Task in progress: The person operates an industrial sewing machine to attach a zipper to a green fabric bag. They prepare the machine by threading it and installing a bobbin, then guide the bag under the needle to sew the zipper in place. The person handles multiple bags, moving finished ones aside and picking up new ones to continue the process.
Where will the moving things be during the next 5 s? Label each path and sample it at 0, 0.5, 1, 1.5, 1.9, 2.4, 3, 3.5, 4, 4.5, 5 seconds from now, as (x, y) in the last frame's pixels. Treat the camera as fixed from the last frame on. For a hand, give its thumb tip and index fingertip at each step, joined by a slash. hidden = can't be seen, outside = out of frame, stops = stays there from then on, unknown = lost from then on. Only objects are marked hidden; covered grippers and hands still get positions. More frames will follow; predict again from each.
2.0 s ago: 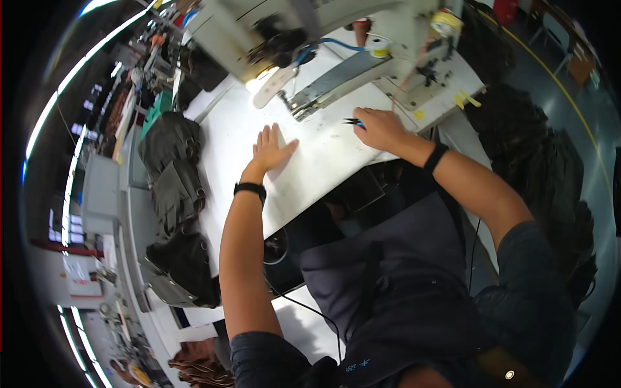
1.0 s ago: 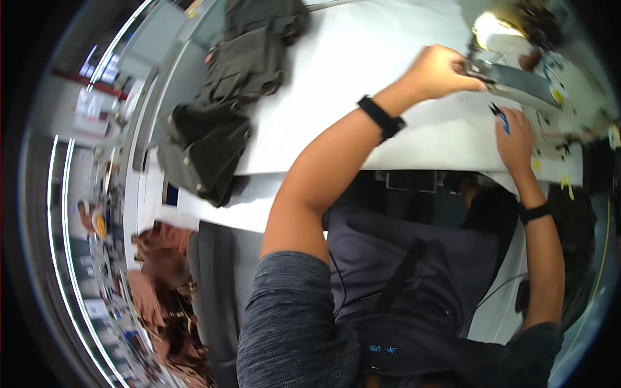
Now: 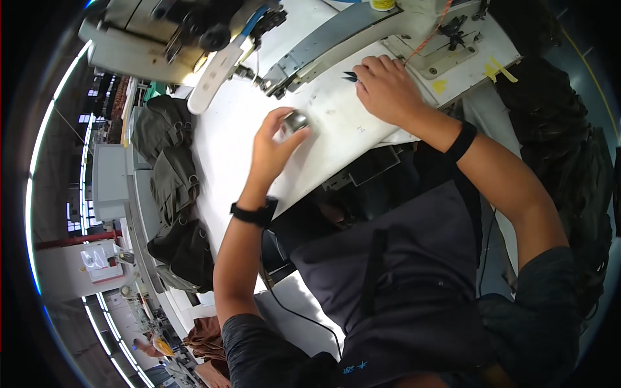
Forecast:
blue thread snips: (352, 77) (352, 79) (348, 76) (355, 77) (362, 78) (371, 79) stops
small round metal bobbin case: hidden hidden hidden hidden hidden (250, 119) hidden hidden (305, 199) (291, 188) (279, 179)
left hand: (307, 133)/(294, 112) (271, 104)/(270, 106) (270, 99)/(272, 99) (259, 96)/(255, 92) (261, 92)/(257, 95) (248, 125)/(249, 123) (316, 201)/(303, 190) (324, 205)/(310, 190) (317, 200)/(306, 191) (275, 174)/(263, 168) (278, 166)/(267, 160)
right hand: (362, 85)/(361, 73) (359, 88)/(357, 77) (358, 84)/(360, 78) (349, 84)/(352, 77) (346, 75)/(349, 68) (455, 107)/(450, 93) (318, 188)/(311, 173) (332, 189)/(322, 174) (367, 175)/(354, 177) (525, 140)/(522, 138) (518, 8)/(539, 10)

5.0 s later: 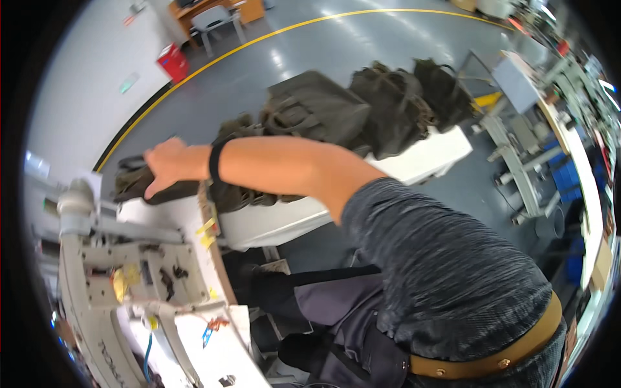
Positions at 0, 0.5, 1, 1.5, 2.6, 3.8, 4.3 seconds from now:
dark green fabric bag: (155, 181) (160, 176) (187, 156) (252, 253) outside outside outside
right hand: (153, 199)/(157, 161) (155, 163)/(164, 154) (187, 105)/(214, 94) (289, 173)/(298, 156) (296, 367)/(285, 355) outside outside

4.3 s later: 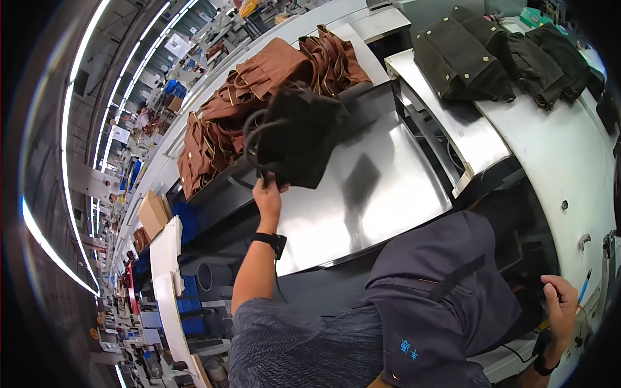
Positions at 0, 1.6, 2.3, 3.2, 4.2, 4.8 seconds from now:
dark green fabric bag: (299, 136) hidden hidden hidden (581, 167) (581, 167)
left hand: (270, 173)/(275, 174) (349, 149)/(351, 150) (551, 192)/(562, 172) (550, 195)/(561, 180) (557, 214)/(568, 196) (559, 214)/(571, 197)
right hand: (549, 285)/(546, 280) (526, 299)/(521, 291) unknown

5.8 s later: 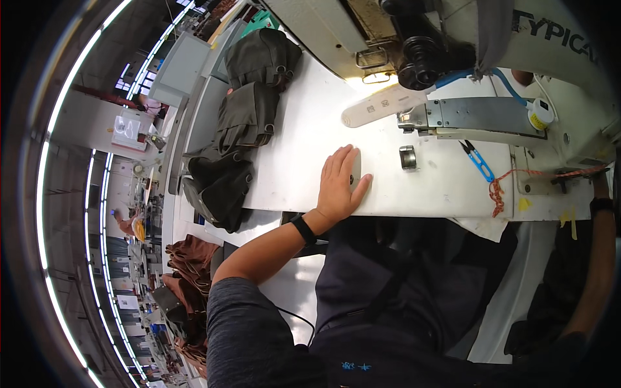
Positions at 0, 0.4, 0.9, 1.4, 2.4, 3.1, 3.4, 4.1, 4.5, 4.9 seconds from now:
left hand: (366, 176)/(355, 150) (359, 178)/(350, 152) (347, 174)/(341, 149) (338, 174)/(329, 147) (540, 255)/(552, 239) (584, 143)/(577, 148) (574, 140)/(578, 147) (576, 151)/(576, 148) (580, 155)/(580, 153) (580, 157)/(581, 156)
right hand: (601, 159)/(602, 151) (599, 162)/(600, 152) (575, 116)/(569, 107) (575, 117)/(568, 110) (570, 114)/(565, 111) (579, 126)/(576, 142) (565, 99)/(564, 100) (565, 110)/(569, 115) (569, 105)/(572, 112) (570, 133)/(570, 141)

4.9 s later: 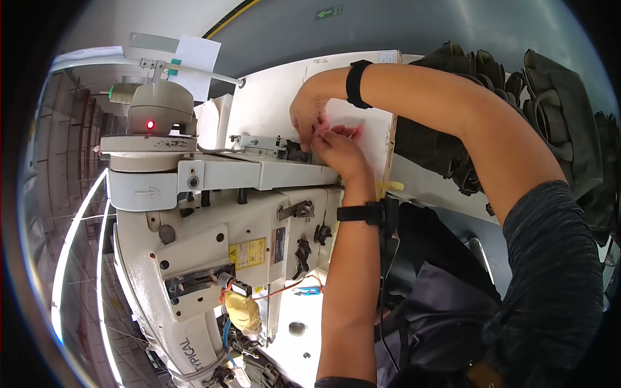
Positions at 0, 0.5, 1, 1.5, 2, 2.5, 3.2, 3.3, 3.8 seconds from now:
blue thread snips: (308, 291) (308, 291) (299, 284) (326, 195) (362, 79) (279, 133) (402, 166) (431, 199) (435, 265)
orange braided cord: (303, 279) (303, 279) (303, 279) (288, 255) (280, 240) (275, 230) (364, 203) (358, 206) (387, 245)
left hand: (324, 132)/(326, 124) (334, 111)/(336, 108) (358, 86)/(361, 86) (322, 110)/(326, 104) (309, 117)/(310, 108) (302, 117)/(305, 109) (391, 321)/(408, 319) (377, 334)/(390, 332) (362, 360)/(369, 358)
right hand: (299, 148)/(311, 137) (386, 117)/(393, 105) (329, 294)/(308, 285) (372, 292)/(366, 287) (361, 82)/(365, 85) (300, 138)/(302, 135) (420, 186)/(397, 173) (449, 215)/(428, 208) (436, 294)/(417, 286)

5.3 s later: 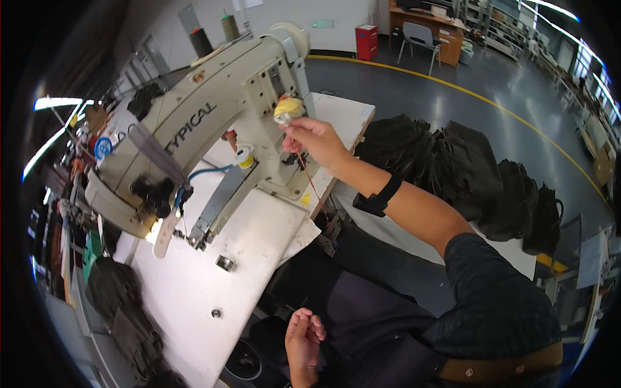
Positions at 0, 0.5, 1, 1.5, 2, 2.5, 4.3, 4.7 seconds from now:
orange braided cord: (309, 175) (327, 183) (347, 197) (372, 201) (385, 208) (348, 184) (332, 199) (329, 194)
right hand: (290, 129)/(282, 133) (308, 134)/(299, 136) (343, 175)/(337, 178) (372, 221)/(370, 220) (393, 259)/(389, 262) (350, 208)/(343, 204) (381, 260)/(378, 257) (373, 255)/(370, 255)

